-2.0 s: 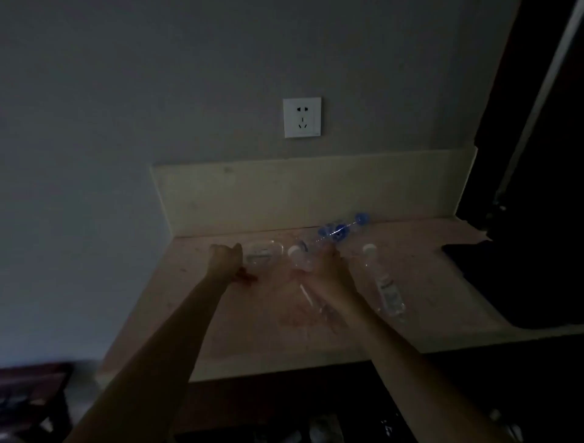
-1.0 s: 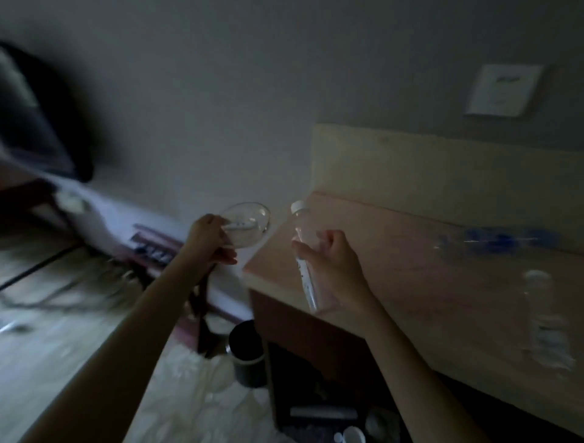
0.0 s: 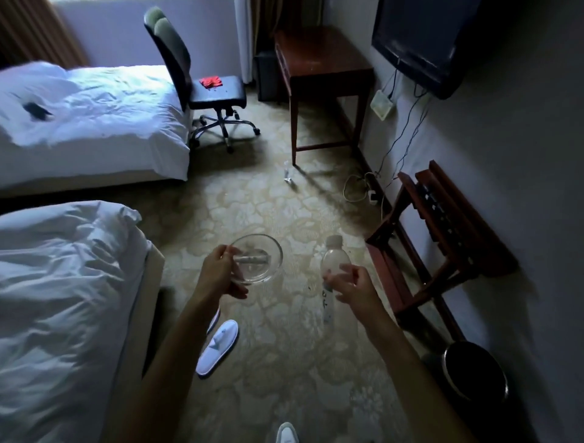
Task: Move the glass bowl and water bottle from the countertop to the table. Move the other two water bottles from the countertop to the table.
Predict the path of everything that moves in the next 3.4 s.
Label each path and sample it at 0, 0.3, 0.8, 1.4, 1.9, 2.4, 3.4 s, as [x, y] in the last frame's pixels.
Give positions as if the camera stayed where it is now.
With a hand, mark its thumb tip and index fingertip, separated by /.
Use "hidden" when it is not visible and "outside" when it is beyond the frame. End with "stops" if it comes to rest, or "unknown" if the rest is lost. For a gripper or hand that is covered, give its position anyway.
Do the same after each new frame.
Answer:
clear glass bowl: [254, 258] [253, 205] [219, 117] [231, 64] [268, 41] [303, 49] [311, 56]
white-capped bottle with pale blue label: [337, 285] [314, 227] [266, 126] [266, 77] [292, 51] [314, 49] [315, 58]
left hand: [230, 251]/[242, 254] [236, 199]/[245, 204] [204, 116]/[212, 119] [223, 63]/[226, 66] [264, 39]/[265, 43] [303, 46]/[304, 50] [306, 51]/[304, 56]
right hand: [323, 275]/[339, 266] [302, 213]/[317, 216] [256, 114]/[266, 119] [259, 67]/[270, 72] [288, 41]/[297, 45] [307, 44]/[319, 45] [305, 63]/[315, 62]

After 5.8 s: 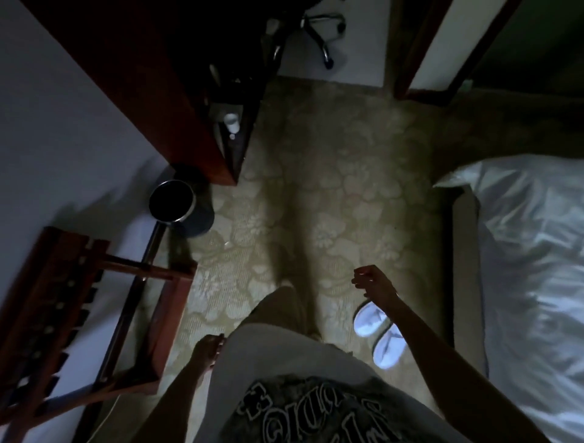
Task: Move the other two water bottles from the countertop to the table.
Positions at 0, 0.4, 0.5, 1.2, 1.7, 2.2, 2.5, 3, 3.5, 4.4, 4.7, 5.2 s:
blue-capped bottle with blue label: hidden hidden hidden hidden outside outside outside outside outside [273, 356] outside hidden
white-capped bottle with red-marked label: hidden hidden hidden outside outside outside outside outside outside [168, 333] outside hidden
right hand: [362, 284]/[359, 280] [380, 214]/[380, 217] [383, 193]/[383, 192] outside outside outside outside outside outside [184, 341]/[152, 371] outside unknown

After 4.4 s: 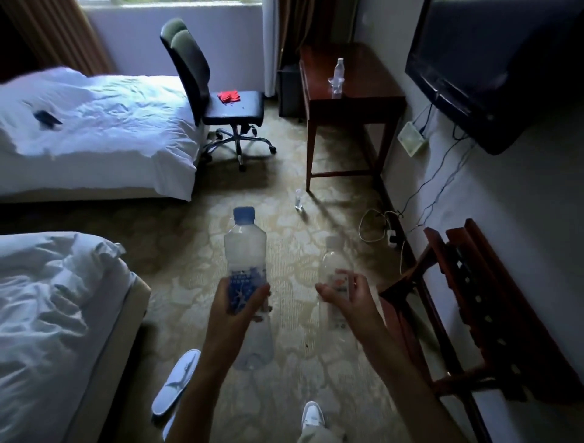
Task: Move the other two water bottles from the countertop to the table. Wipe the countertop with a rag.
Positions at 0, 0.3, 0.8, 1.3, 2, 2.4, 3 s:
blue-capped bottle with blue label: [248, 288] [233, 188] [240, 87] [261, 54] [315, 58] [319, 67] [320, 68]
white-capped bottle with red-marked label: [338, 294] [294, 194] [284, 98] [290, 66] [323, 73] [323, 78] [322, 83]
left hand: [273, 291]/[253, 279] [249, 184]/[236, 191] [248, 87]/[243, 89] [267, 53]/[265, 56] [313, 61]/[316, 60] [316, 70]/[322, 67] [306, 77]/[312, 72]
right hand: [318, 288]/[335, 271] [280, 185]/[291, 179] [275, 90]/[285, 90] [283, 56]/[293, 61] [317, 70]/[328, 70] [315, 78]/[327, 73] [309, 88]/[323, 90]

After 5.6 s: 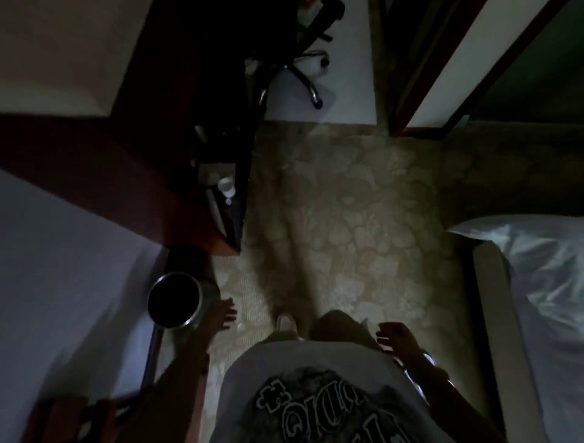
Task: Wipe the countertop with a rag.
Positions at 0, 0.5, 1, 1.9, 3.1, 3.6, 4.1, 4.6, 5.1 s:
right hand: [383, 330]/[382, 332] [342, 159]/[344, 162] outside outside outside outside outside outside outside

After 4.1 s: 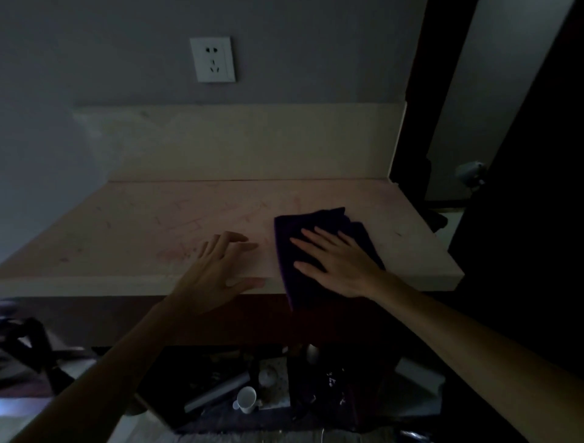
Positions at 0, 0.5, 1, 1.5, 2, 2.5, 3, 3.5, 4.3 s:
dark purple rag: [324, 256] [293, 204] [289, 228] [287, 219] [270, 207] [256, 248] [243, 198] [227, 253] [206, 229]
left hand: [263, 280]/[254, 247] [240, 280]/[237, 251] [241, 280]/[233, 254] [239, 279]/[233, 255] [237, 282]/[231, 254] [138, 282]/[145, 248] [137, 281]/[147, 250] [136, 288]/[139, 252] [122, 291]/[121, 249]
right hand: [298, 264]/[294, 237] [267, 203]/[268, 192] [259, 231]/[259, 213] [253, 218]/[255, 205] [235, 209]/[240, 196] [203, 249]/[211, 227] [199, 200]/[210, 188] [165, 255]/[175, 233] [155, 233]/[164, 215]

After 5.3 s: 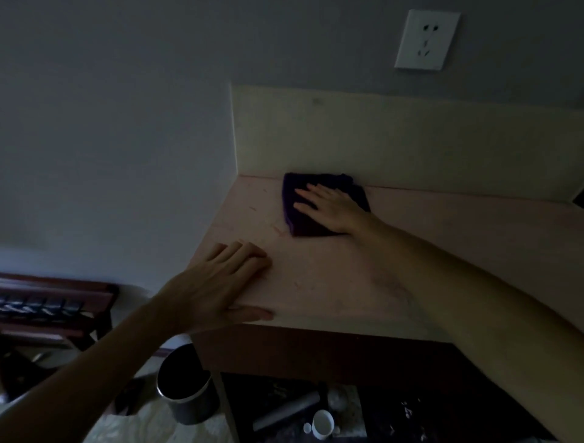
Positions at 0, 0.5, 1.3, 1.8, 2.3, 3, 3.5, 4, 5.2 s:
dark purple rag: [324, 204] [319, 280] [272, 216] [246, 259] [248, 194] [239, 254] [248, 192] [251, 194] outside
left hand: [270, 313]/[267, 265] [243, 314]/[229, 263] [241, 317]/[217, 257] [166, 352]/[174, 259] [157, 276]/[160, 253] [143, 282]/[153, 266] [212, 276]/[209, 256] [351, 319]/[339, 283] [453, 335]/[419, 277]
right hand: [298, 206]/[299, 190] [283, 288]/[281, 251] [241, 219]/[247, 201] [211, 261]/[218, 233] [215, 195]/[226, 181] [206, 257]/[211, 228] [217, 193]/[226, 177] [225, 197]/[230, 178] [577, 230]/[552, 212]

